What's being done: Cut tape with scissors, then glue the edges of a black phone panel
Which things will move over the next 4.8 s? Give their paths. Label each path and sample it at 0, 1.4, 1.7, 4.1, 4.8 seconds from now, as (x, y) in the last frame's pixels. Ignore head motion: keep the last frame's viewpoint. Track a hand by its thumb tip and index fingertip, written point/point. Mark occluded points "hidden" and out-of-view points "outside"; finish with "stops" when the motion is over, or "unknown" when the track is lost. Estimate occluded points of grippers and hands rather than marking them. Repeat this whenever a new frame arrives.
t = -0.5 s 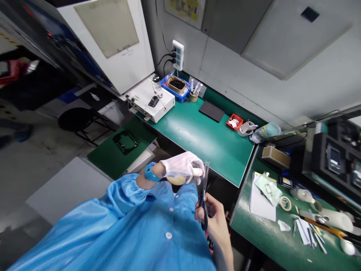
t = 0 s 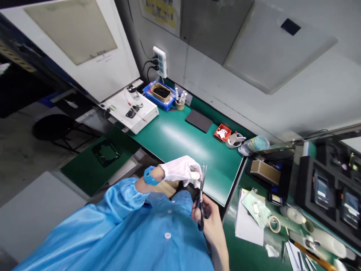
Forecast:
black-handled scissors: (201, 197) (236, 142) hidden hidden (232, 141)
left hand: (209, 177)/(201, 177) (237, 134)/(231, 136) (231, 136)/(226, 137) (241, 137)/(231, 143) (232, 131)/(227, 133)
right hand: (188, 206)/(193, 210) (234, 139)/(231, 152) unknown

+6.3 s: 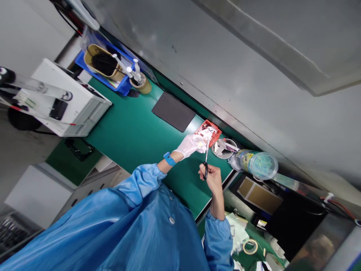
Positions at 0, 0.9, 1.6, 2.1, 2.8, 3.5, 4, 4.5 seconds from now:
black-handled scissors: (206, 160) (206, 151) (204, 170) (205, 172) (204, 171) (206, 168) (206, 166) (206, 162)
left hand: (209, 142)/(206, 143) (211, 132)/(208, 134) (199, 160)/(198, 158) (202, 160)/(198, 161) (203, 158)/(198, 158) (205, 144)/(202, 146) (206, 142)/(201, 146) (206, 149)/(201, 151)
right hand: (199, 162)/(199, 174) (199, 148)/(200, 160) (197, 178)/(200, 182) (193, 179)/(201, 184) (195, 177)/(199, 183) (197, 173)/(201, 182) (195, 170)/(200, 181) (196, 166)/(201, 177)

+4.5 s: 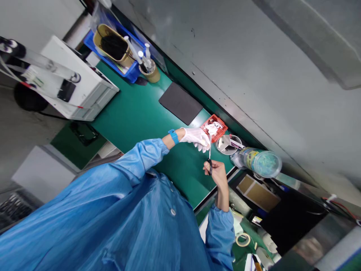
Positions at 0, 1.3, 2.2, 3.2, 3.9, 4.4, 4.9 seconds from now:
black-handled scissors: (210, 157) hidden (230, 146) (211, 160) (212, 159) (213, 158) (213, 156)
left hand: (211, 143)/(205, 145) (215, 132)/(210, 133) (212, 153)/(203, 157) (212, 143)/(208, 147) (214, 142)/(209, 145) stops

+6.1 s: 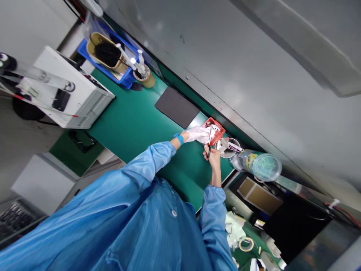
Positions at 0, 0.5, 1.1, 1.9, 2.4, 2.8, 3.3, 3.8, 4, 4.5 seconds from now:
black-handled scissors: (209, 145) (210, 160) (196, 198) (188, 212) (184, 225) (172, 248) (132, 266) outside outside outside
left hand: (213, 131)/(211, 134) (207, 146)/(205, 142) (193, 189)/(196, 172) (186, 205)/(190, 181) (181, 234)/(174, 201) (155, 238)/(170, 196) (111, 262)/(123, 214) unknown
right hand: (202, 141)/(204, 154) (195, 165)/(193, 166) (167, 214)/(176, 205) (153, 232)/(171, 221) (142, 267)/(167, 223) outside/(158, 237) outside/(127, 249) outside outside outside

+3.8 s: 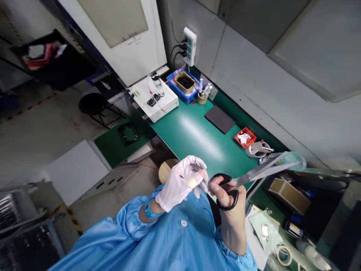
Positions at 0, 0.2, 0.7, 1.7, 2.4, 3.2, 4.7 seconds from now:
black-handled scissors: (240, 181) (206, 184) (136, 209) (132, 204) (135, 203) stops
small piece of clear tape: (205, 184) (178, 193) (119, 209) (117, 209) (124, 206) (126, 205) (122, 204)
left hand: (218, 172)/(201, 167) (184, 193)/(181, 185) (118, 201)/(123, 200) (120, 204)/(124, 205) (128, 203)/(128, 203) (131, 201)/(129, 203) (128, 202)/(124, 203)
right hand: (207, 179)/(212, 192) (172, 186)/(183, 196) (95, 251)/(132, 226) (85, 246)/(129, 221) (87, 244)/(134, 218) (89, 244)/(135, 219) (83, 250)/(141, 229)

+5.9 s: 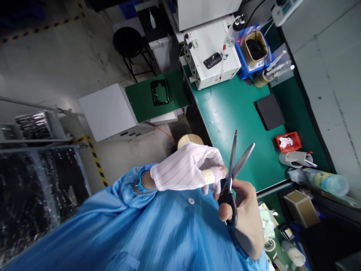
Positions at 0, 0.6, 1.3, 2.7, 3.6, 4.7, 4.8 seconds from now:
black-handled scissors: (230, 181) (229, 183) (217, 180) (230, 164) (220, 177) stops
small piece of clear tape: (225, 178) (223, 180) (210, 177) (196, 171) (213, 176) (217, 178) (217, 178)
left hand: (242, 174)/(219, 177) (226, 177)/(216, 177) (219, 174)/(205, 176) (197, 180)/(186, 188) (236, 165)/(210, 168) (239, 174)/(215, 178) (239, 175)/(215, 178)
right hand: (225, 223)/(215, 201) (223, 222)/(214, 202) (211, 222)/(209, 204) (195, 171)/(211, 181) (200, 213)/(201, 192) (196, 215)/(201, 194) (196, 215)/(202, 194)

